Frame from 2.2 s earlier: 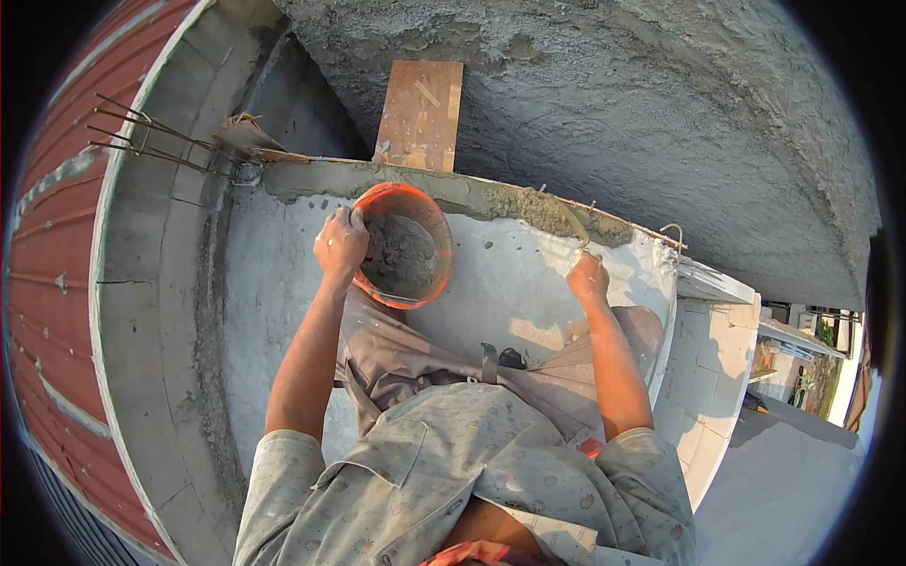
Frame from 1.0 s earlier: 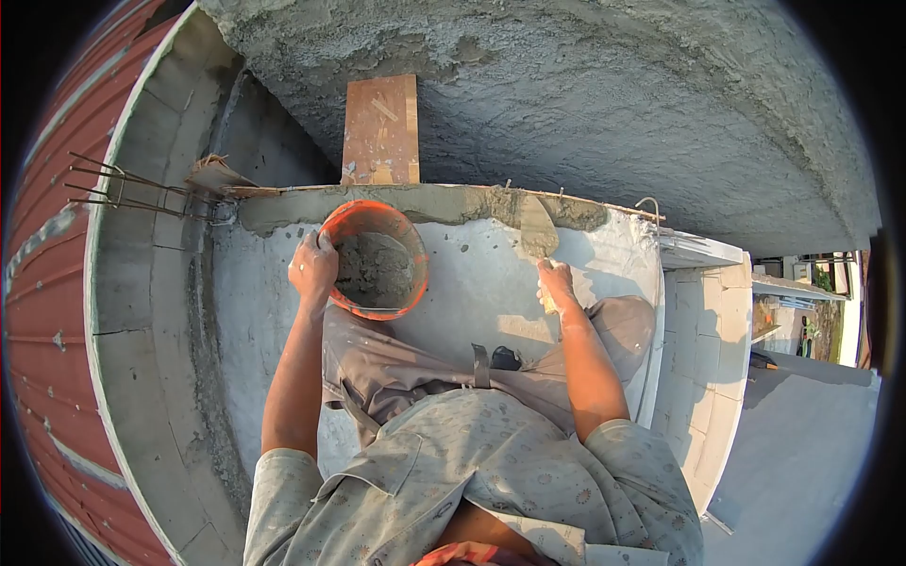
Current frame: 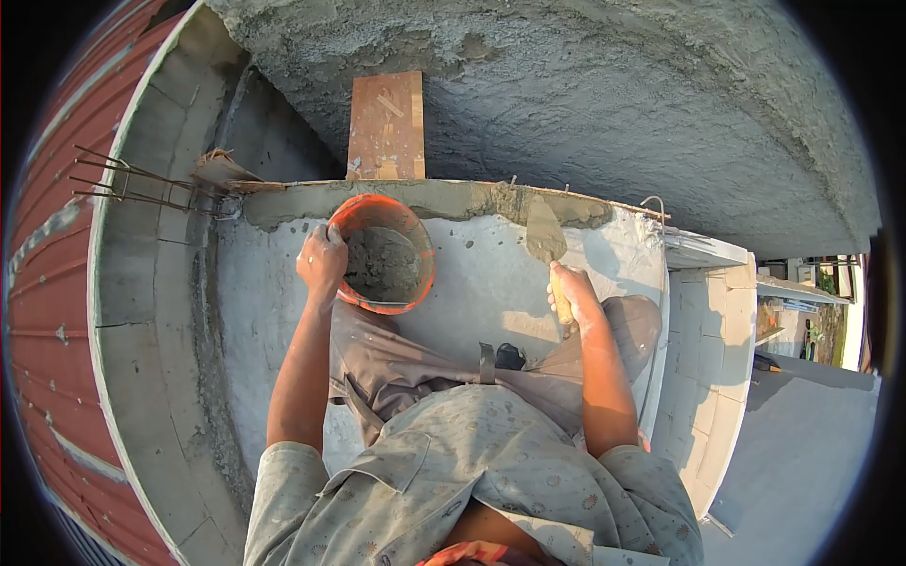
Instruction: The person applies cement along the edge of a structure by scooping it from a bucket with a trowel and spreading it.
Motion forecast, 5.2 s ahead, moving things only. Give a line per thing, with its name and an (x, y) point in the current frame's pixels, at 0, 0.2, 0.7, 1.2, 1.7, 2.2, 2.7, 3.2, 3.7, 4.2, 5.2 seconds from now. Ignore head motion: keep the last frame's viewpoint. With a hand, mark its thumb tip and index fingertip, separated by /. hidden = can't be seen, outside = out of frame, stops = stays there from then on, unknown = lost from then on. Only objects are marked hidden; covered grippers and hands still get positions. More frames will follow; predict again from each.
orange cement bucket: (381, 253) (381, 257) (384, 270) (380, 267) (387, 263) (391, 261) (392, 269) (391, 271) (403, 263) stops
wooden-handled trowel: (548, 248) (524, 244) (410, 294) (496, 237) (498, 226) (564, 237) (410, 287) (406, 303) (445, 278) (640, 218) (407, 297)
left hand: (333, 226)/(328, 235) (336, 227)/(331, 236) (349, 239)/(344, 240) (340, 232)/(337, 237) (348, 227)/(343, 233) (350, 225)/(345, 227) (375, 224)/(367, 226) (368, 232)/(362, 230) (375, 220)/(367, 221) (374, 219)/(368, 221) (371, 232)/(364, 229)
right hand: (554, 261)/(550, 274) (529, 256)/(525, 269) (439, 296)/(450, 297) (524, 261)/(525, 262) (506, 249)/(514, 256) (581, 260)/(588, 265) (441, 293)/(445, 292) (431, 312)/(437, 313) (486, 299)/(486, 299) (658, 238)/(662, 232) (437, 308)/(441, 304)

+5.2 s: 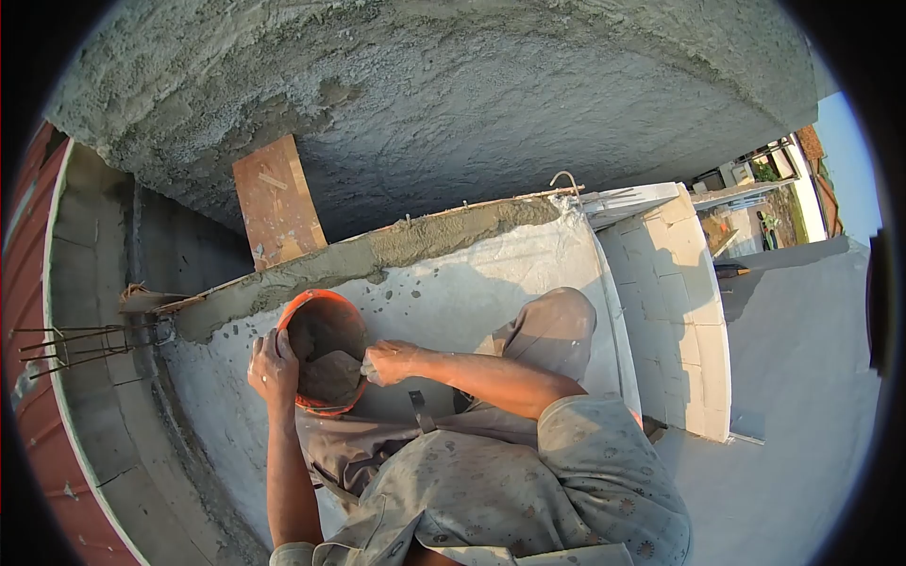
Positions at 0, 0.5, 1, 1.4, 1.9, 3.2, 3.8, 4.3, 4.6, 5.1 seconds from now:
wooden-handled trowel: (343, 375) (367, 348) (556, 207) (578, 201) (525, 237) (339, 356) (543, 214) (592, 186) (578, 220) (351, 303)
left hand: (282, 334)/(276, 331) (278, 324)/(275, 324) (275, 325)/(271, 327) (269, 327)/(265, 329) (269, 327)/(264, 326) (268, 334)/(263, 331) (262, 327)/(260, 330) (264, 326)/(261, 328) (263, 327)/(259, 327) (279, 315)/(274, 318)
right hand: (373, 376)/(376, 369) (411, 354)/(424, 351) (584, 221)/(583, 213) (590, 231)/(593, 227) (541, 256)/(540, 266) (375, 361)/(380, 353) (573, 227)/(578, 222) (608, 215)/(614, 212) (578, 236)/(582, 243) (394, 320)/(392, 310)

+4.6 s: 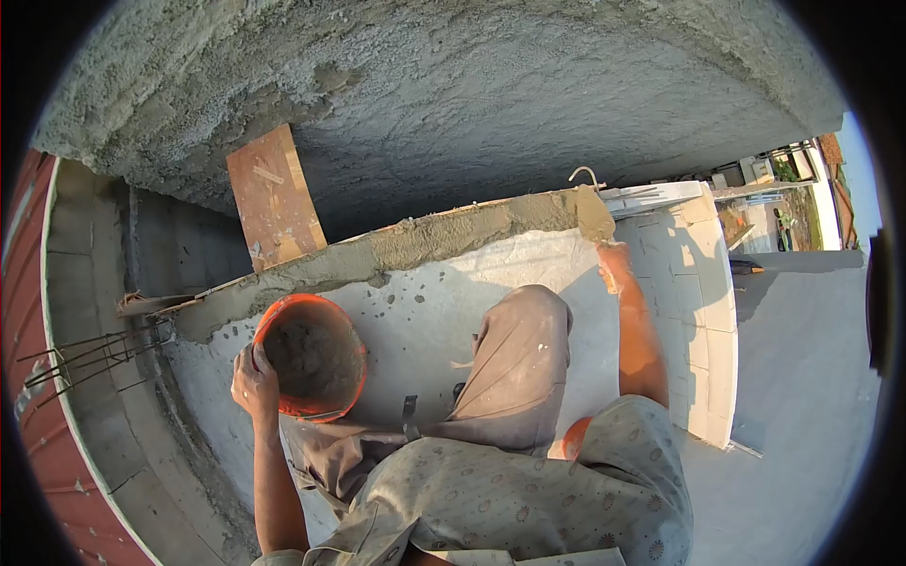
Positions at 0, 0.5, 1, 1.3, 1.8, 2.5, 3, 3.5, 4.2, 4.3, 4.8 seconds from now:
orange cement bucket: (310, 358) (312, 362) (304, 378) (306, 373) (307, 364) (311, 362) (310, 362) (313, 365) (294, 371) (294, 371) (306, 363)
wooden-handled trowel: (597, 226) (347, 321) (333, 378) (336, 389) (445, 311) (611, 190) (555, 220) (562, 221) (597, 263) (585, 261) (528, 275)
left hand: (256, 346)/(252, 345) (271, 336)/(267, 338) (270, 356)/(265, 353) (266, 353)/(263, 351) (254, 350)/(253, 349) (258, 351)/(255, 348) (256, 349)/(253, 349) (263, 356)/(261, 356) (242, 374)/(242, 372) (241, 377)/(243, 376) (251, 360)/(249, 358)
right hand: (596, 245)/(600, 252) (392, 340)/(390, 329) (362, 379)/(366, 371) (372, 399)/(384, 394) (494, 324)/(502, 318) (634, 224)/(633, 218) (579, 242)/(575, 239) (560, 264)/(568, 258) (579, 283)/(582, 288) (569, 281)/(573, 287) (527, 308)/(526, 305)

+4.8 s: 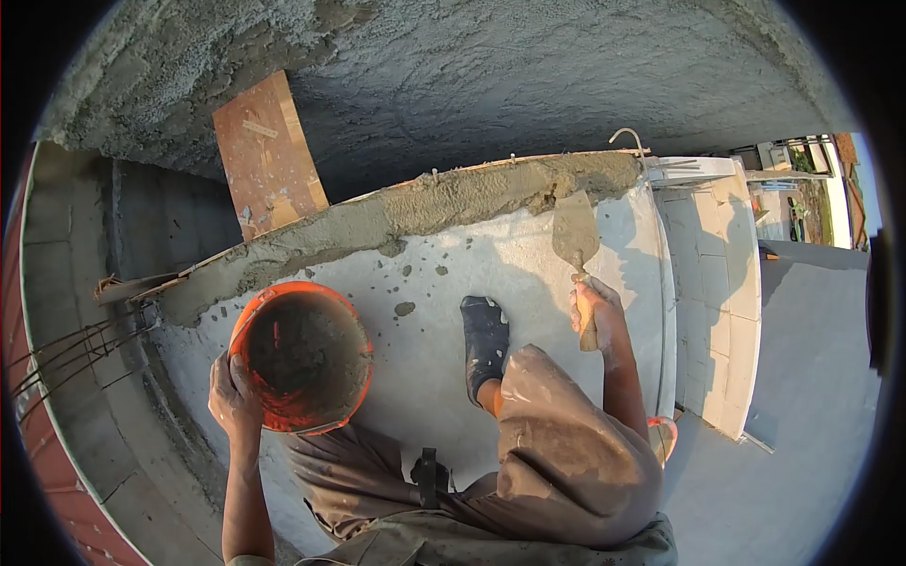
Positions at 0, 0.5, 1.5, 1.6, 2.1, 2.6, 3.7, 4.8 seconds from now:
wooden-handled trowel: (578, 246) (579, 253) (488, 280) (476, 282) (491, 246) (568, 215) (575, 209) (549, 223)
right hand: (577, 287)/(573, 283) (565, 290)/(569, 293) (494, 325)/(504, 332) (490, 326)/(492, 330) (503, 300)/(508, 302) (580, 245)/(578, 254) (588, 235)/(582, 243) (561, 256)/(550, 266)

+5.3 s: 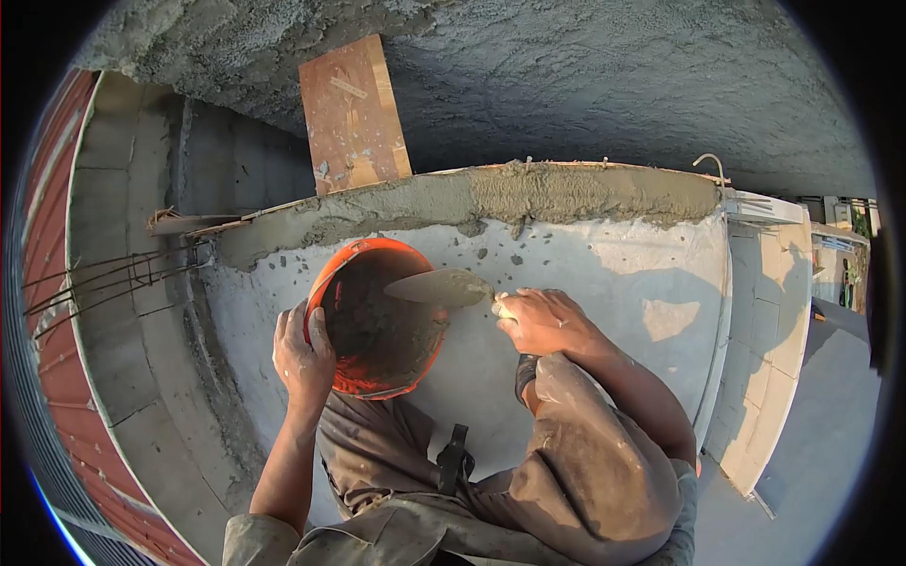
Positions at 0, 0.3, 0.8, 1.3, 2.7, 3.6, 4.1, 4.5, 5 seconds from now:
orange cement bucket: (375, 318) (381, 316) (382, 313) (371, 313) (370, 312) (369, 313) (387, 313) (397, 312) (387, 310)
wooden-handled trowel: (453, 290) (412, 340) (415, 336) (610, 209) (617, 236) (652, 232) (473, 294) (408, 343) (433, 283)
left hand: (315, 312)/(306, 302) (347, 314)/(333, 299) (332, 306)/(322, 293) (305, 303)/(302, 292) (301, 303)/(297, 295) (300, 304)/(295, 295) (322, 305)/(312, 292) (340, 305)/(331, 292) (338, 297)/(329, 283)
right hand: (508, 324)/(507, 310) (455, 351)/(460, 348) (464, 357)/(480, 359) (629, 258)/(633, 231) (626, 275)/(623, 286) (661, 262)/(655, 278) (523, 334)/(525, 323) (453, 360)/(464, 360) (475, 316)/(478, 312)

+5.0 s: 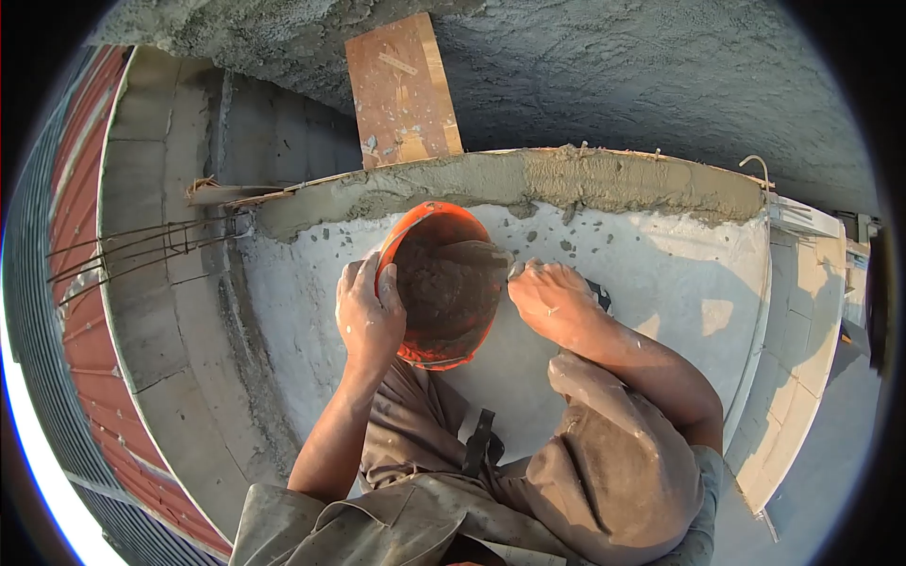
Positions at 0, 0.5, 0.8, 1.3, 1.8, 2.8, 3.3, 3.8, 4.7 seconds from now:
orange cement bucket: (437, 286) (448, 282) (433, 278) (439, 279) (428, 280) (417, 281) stops
wooden-handled trowel: (484, 262) (477, 304) (623, 261) (756, 213) (752, 237) (711, 272) (694, 245) (645, 268) (601, 250)
left hand: (388, 269)/(378, 255) (397, 263)/(388, 247) (365, 254)/(362, 244) (372, 253)/(367, 243) (360, 257)/(354, 248) (343, 261)/(338, 255) stops
right hand: (526, 298)/(529, 294) (529, 336)/(534, 322) (659, 307)/(657, 305) (759, 265)/(766, 259) (750, 257)/(746, 266) (703, 313)/(709, 310) (691, 296)/(703, 286) (649, 320)/(656, 309) (626, 304)/(631, 278)

